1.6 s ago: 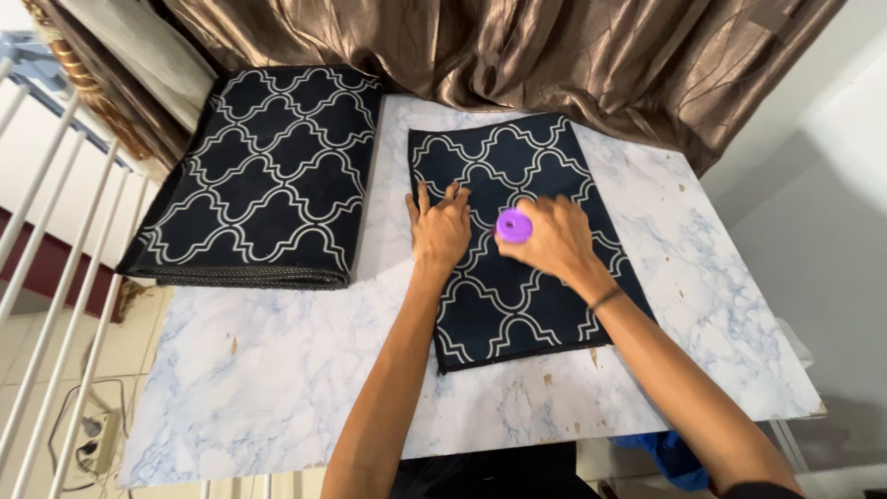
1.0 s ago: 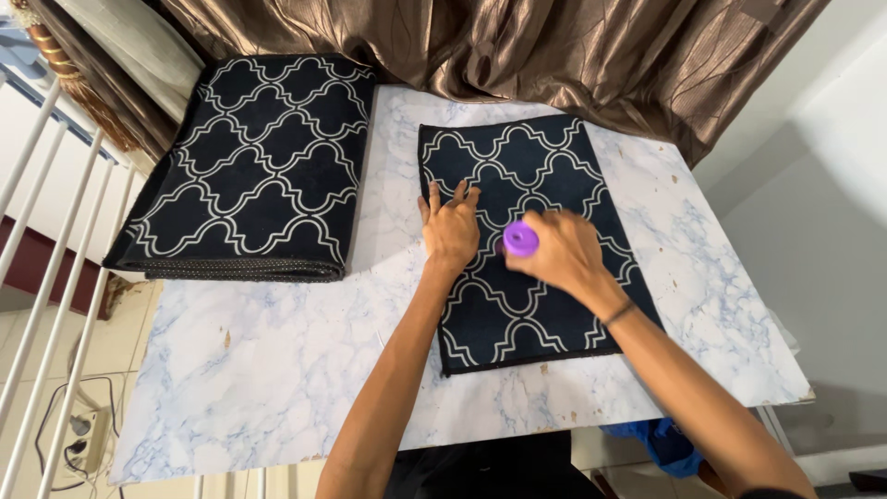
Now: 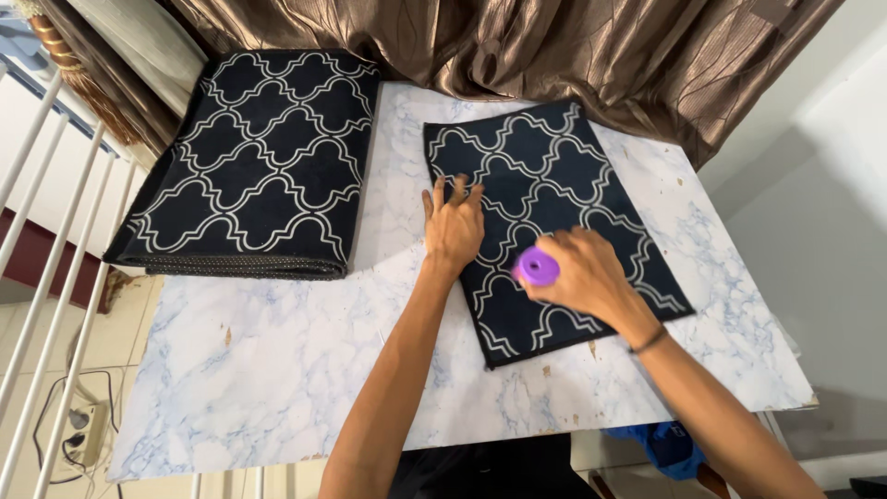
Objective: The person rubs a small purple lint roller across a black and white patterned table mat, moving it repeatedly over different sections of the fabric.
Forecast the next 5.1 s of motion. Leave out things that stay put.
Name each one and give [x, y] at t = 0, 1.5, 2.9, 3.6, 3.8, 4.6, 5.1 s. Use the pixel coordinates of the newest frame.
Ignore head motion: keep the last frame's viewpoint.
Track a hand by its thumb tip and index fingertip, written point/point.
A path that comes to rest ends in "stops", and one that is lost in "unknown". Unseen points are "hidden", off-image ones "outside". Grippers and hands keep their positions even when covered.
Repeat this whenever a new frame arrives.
purple lint brush: [539, 268] [520, 281] [514, 262] [496, 199] [488, 170] [488, 180] [482, 145]
black and white patterned table mat: [542, 225] [553, 222] [574, 240] [583, 253] stops
left hand: [477, 207]/[478, 187] [468, 206]/[465, 182] [490, 284]/[468, 197] [500, 298]/[467, 210] [493, 298]/[488, 226] [496, 301]/[490, 242] [497, 298]/[494, 229]
right hand: [517, 280]/[547, 261] [500, 293]/[529, 276] [496, 281]/[520, 260] [476, 213]/[508, 195] [470, 183]/[498, 168] [470, 192]/[501, 179] [466, 155]/[494, 144]

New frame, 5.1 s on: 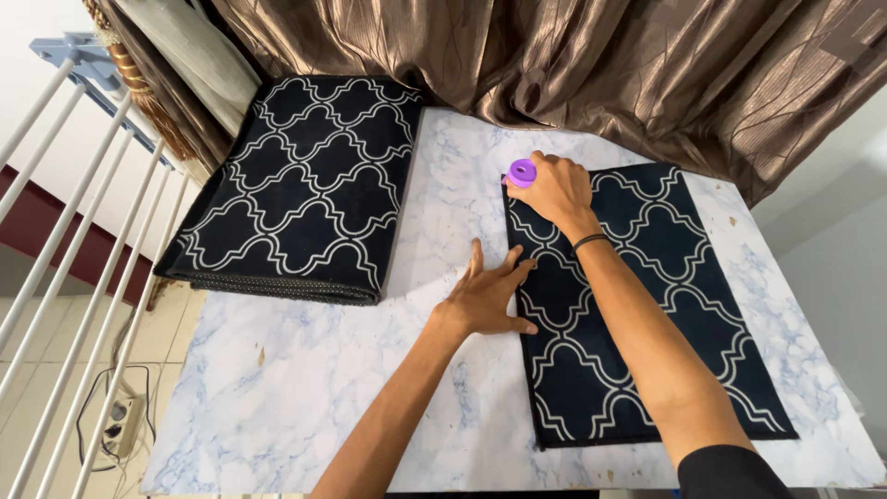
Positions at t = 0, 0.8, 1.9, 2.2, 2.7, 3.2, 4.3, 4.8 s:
purple lint brush: [523, 173] [540, 218] [558, 256] [563, 281] [539, 203] [559, 268] [551, 236] [570, 307]
black and white patterned table mat: [626, 290] [628, 294] [630, 289] [628, 290] [625, 273] [625, 273] [626, 272] [621, 288]
left hand: [532, 335]/[532, 260] [535, 339]/[532, 263] [550, 351]/[518, 261] [551, 351]/[516, 264] [558, 343]/[515, 263] [561, 338]/[510, 239] [557, 339]/[512, 250] [543, 358]/[513, 265]
right hand: [505, 183]/[535, 173] [520, 229]/[552, 218] [539, 273]/[566, 254] [543, 294]/[572, 278] [518, 215]/[549, 197] [543, 282]/[569, 266] [533, 254]/[559, 233] [553, 324]/[578, 300]

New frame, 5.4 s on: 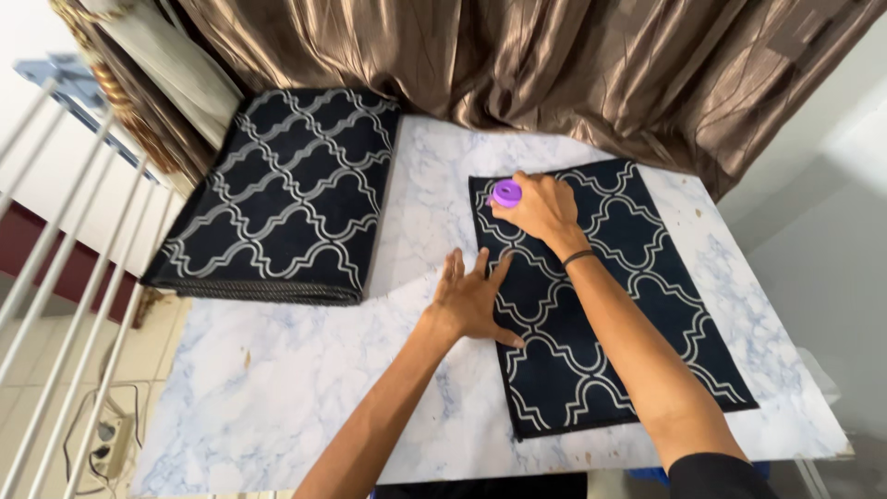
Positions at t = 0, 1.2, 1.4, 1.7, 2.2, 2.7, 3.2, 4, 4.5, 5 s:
purple lint brush: [509, 194] [471, 252] [468, 230] [463, 205] [483, 265] [474, 208] [483, 253] [476, 207] [490, 239] [507, 247]
black and white patterned table mat: [592, 279] [525, 266] [522, 260] stops
left hand: [518, 350]/[504, 252] [446, 259]/[446, 229] [442, 256]/[441, 222] [455, 253]/[441, 222] [451, 253]/[439, 222] [456, 255]/[446, 222] [451, 256]/[439, 220] [456, 251]/[447, 221] [449, 254]/[443, 221] [463, 250]/[445, 222]
right hand: [489, 204]/[516, 188] [459, 264]/[483, 245] [455, 243]/[478, 223] [447, 217]/[473, 199] [471, 282]/[491, 261] [457, 222]/[484, 202] [470, 268]/[493, 249] [459, 219]/[486, 203] [475, 255]/[497, 239] [491, 260]/[511, 246]

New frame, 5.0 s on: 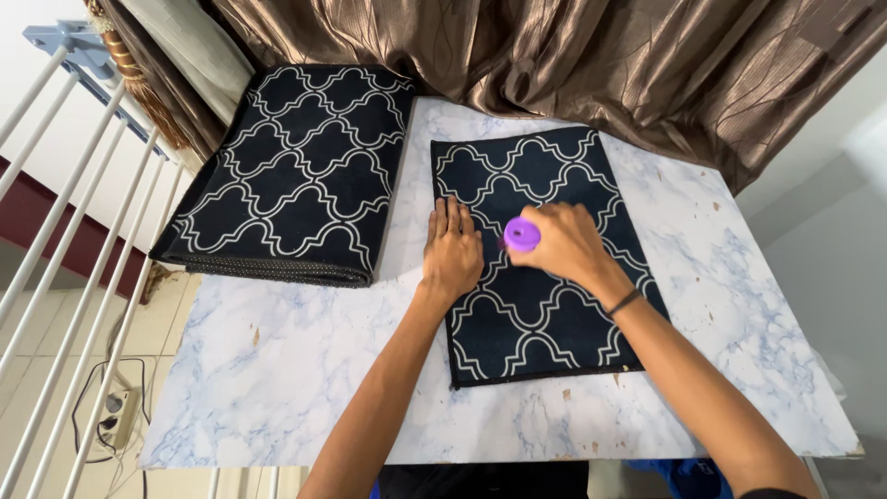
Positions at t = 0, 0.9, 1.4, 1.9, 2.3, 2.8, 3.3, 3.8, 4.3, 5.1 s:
purple lint brush: [524, 234] [558, 268] [566, 303] [573, 222] [570, 175] [594, 246] [590, 175] [579, 170] [574, 229] [545, 159]
black and white patterned table mat: [536, 244] [541, 250] [531, 252] [534, 248] [535, 250] [537, 257] [533, 261] [534, 260] [537, 264] [542, 264]
left hand: [478, 235]/[460, 206] [479, 240]/[470, 207] [505, 246]/[497, 218] [515, 255]/[508, 222] [517, 255]/[508, 222] [535, 229]/[516, 192] [543, 246]/[534, 204] [546, 241]/[530, 202] [551, 248]/[527, 205] [541, 254]/[521, 209]
right hand: [507, 247]/[529, 233] [540, 283]/[559, 269] [546, 317]/[572, 297] [549, 234]/[577, 224] [548, 186]/[577, 179] [577, 261]/[604, 248] [570, 186]/[599, 174] [560, 182]/[586, 168] [556, 240]/[582, 227] [529, 170]/[558, 156]

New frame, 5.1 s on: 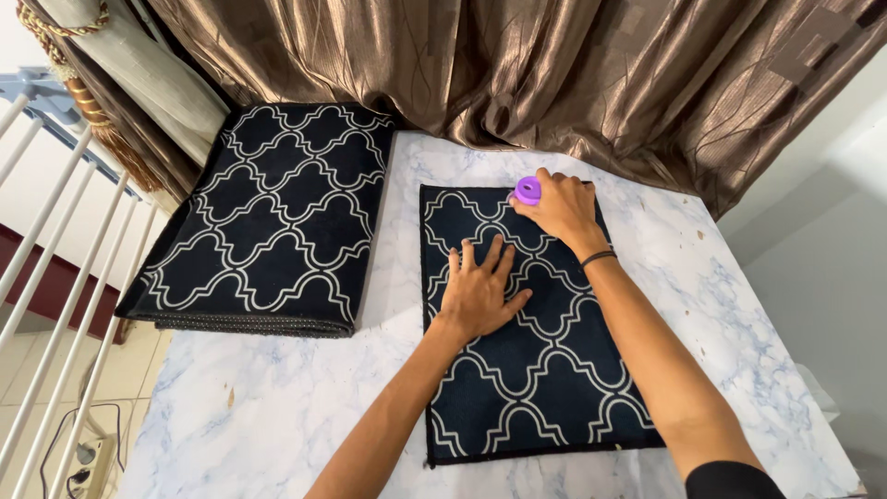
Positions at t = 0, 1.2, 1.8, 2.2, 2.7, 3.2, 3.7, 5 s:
purple lint brush: [529, 191] [517, 189] [522, 259] [511, 235] [496, 186] [501, 237] [480, 183] [466, 206]
left hand: [529, 294]/[507, 246] [514, 294]/[490, 241] [486, 261]/[462, 230] [470, 259]/[467, 239] [470, 257]/[465, 234] [467, 254]/[444, 222] [468, 254]/[446, 224] [445, 247]/[435, 220]
right hand: [513, 203]/[542, 187] [508, 204]/[526, 169] [513, 281]/[509, 239] [498, 252]/[515, 219] [482, 200]/[508, 180] [490, 255]/[501, 218] [467, 195]/[492, 174] [457, 223]/[474, 195]

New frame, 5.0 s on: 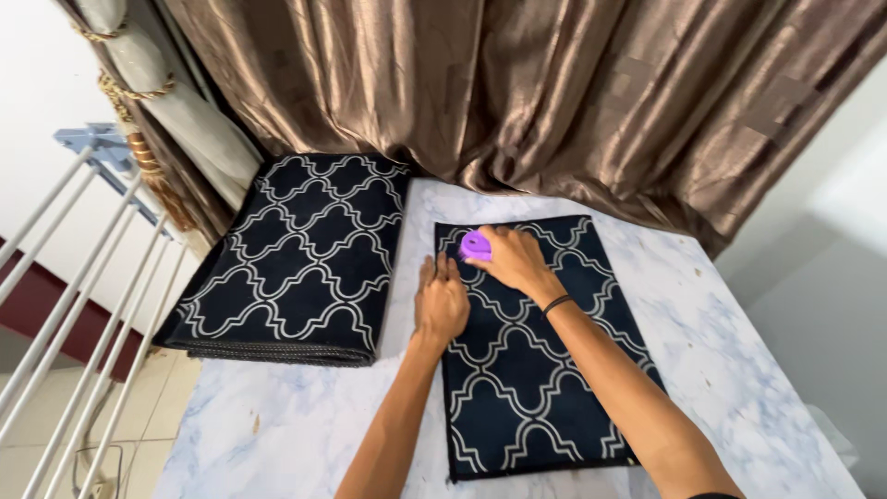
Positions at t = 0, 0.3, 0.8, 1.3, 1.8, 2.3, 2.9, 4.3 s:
purple lint brush: [477, 245] [488, 285] [479, 263] [470, 240] [477, 263] [467, 229] [484, 289] [476, 266]
black and white patterned table mat: [539, 331] [538, 337] [546, 338] [547, 340] [548, 344] [559, 332] [561, 338] [554, 314]
left hand: [457, 283]/[448, 258] [462, 288]/[454, 262] [458, 293]/[456, 267] [462, 292]/[455, 277] [463, 294]/[456, 286] [475, 313]/[461, 291] [480, 322]/[466, 276] [477, 327]/[452, 265]
right hand: [468, 260]/[484, 235] [479, 305]/[495, 274] [470, 280]/[486, 249] [462, 256]/[479, 228] [468, 278]/[488, 249] [460, 245]/[476, 218] [480, 303]/[486, 270] [465, 282]/[477, 254]

